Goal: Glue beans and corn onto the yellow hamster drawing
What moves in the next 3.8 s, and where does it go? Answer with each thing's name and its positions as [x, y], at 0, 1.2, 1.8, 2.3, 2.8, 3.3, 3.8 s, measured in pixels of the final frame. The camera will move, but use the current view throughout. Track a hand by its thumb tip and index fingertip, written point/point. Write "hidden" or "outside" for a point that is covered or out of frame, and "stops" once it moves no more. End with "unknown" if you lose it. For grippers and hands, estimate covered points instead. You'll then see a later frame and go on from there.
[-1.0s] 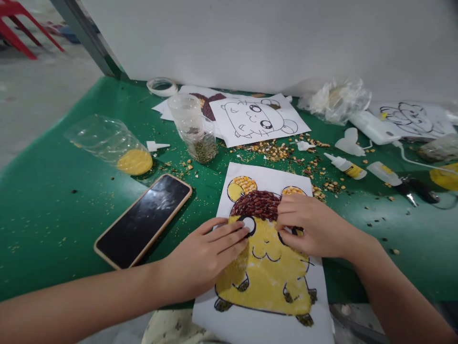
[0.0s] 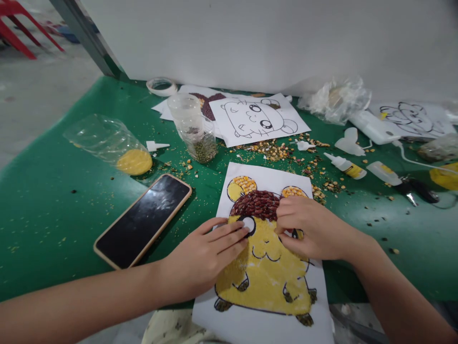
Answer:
right hand: [282, 232]/[285, 240] [279, 234]/[281, 242] [278, 235]/[280, 243] [277, 234]/[280, 242] [276, 234]/[275, 240] [271, 231]/[272, 235] [269, 234]/[273, 237]

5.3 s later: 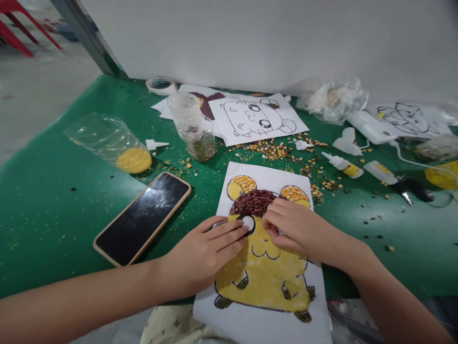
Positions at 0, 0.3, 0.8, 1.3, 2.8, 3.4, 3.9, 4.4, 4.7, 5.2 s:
right hand: [270, 227]/[272, 233] [271, 228]/[271, 233] [274, 225]/[276, 230] [280, 192]/[278, 196] [305, 159]/[303, 158] [299, 170]/[292, 171] [264, 224]/[250, 197] [264, 224]/[251, 192] [267, 225]/[254, 190] [267, 232]/[251, 200]

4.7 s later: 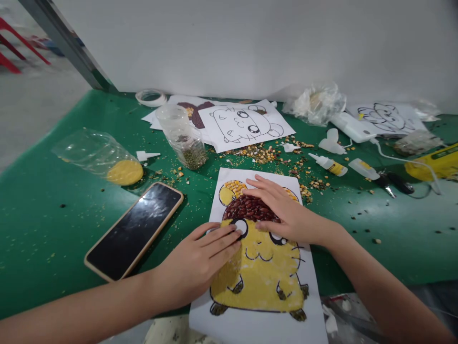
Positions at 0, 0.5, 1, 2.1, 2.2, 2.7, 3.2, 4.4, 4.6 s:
right hand: [258, 229]/[244, 195] [259, 235]/[241, 204] [264, 229]/[242, 214] [271, 228]/[243, 217] [273, 229]/[243, 220] [273, 231]/[244, 221] [274, 232]/[244, 223] [272, 235]/[246, 228] [272, 234]/[247, 227]

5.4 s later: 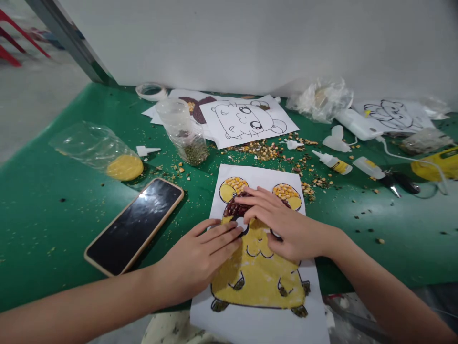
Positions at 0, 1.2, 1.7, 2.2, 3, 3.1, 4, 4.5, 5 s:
yellow hamster drawing with beans and corn: [258, 247] [258, 247] [260, 243] [262, 242] [268, 139] [278, 127] [272, 144] [246, 241] [250, 241]
left hand: [226, 254]/[243, 242] [224, 255]/[244, 242] [226, 256]/[244, 237] [232, 331]/[238, 336] [162, 191]/[179, 219] [131, 184]/[173, 160] [151, 267]/[176, 294] [207, 327]/outside unknown
right hand: [277, 233]/[247, 226] [275, 204]/[260, 200] [263, 181]/[264, 165] [266, 173]/[269, 171] unknown

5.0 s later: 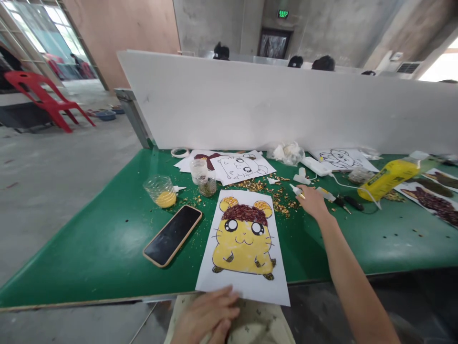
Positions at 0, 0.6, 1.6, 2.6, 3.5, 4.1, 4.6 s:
small glue bottle with yellow label and nozzle: [298, 192] [262, 195] [253, 203] stops
right hand: [298, 196]/[296, 189] [263, 199]/[262, 185] [251, 205]/[250, 200] [251, 207]/[251, 202] [250, 209]/[252, 204] stops

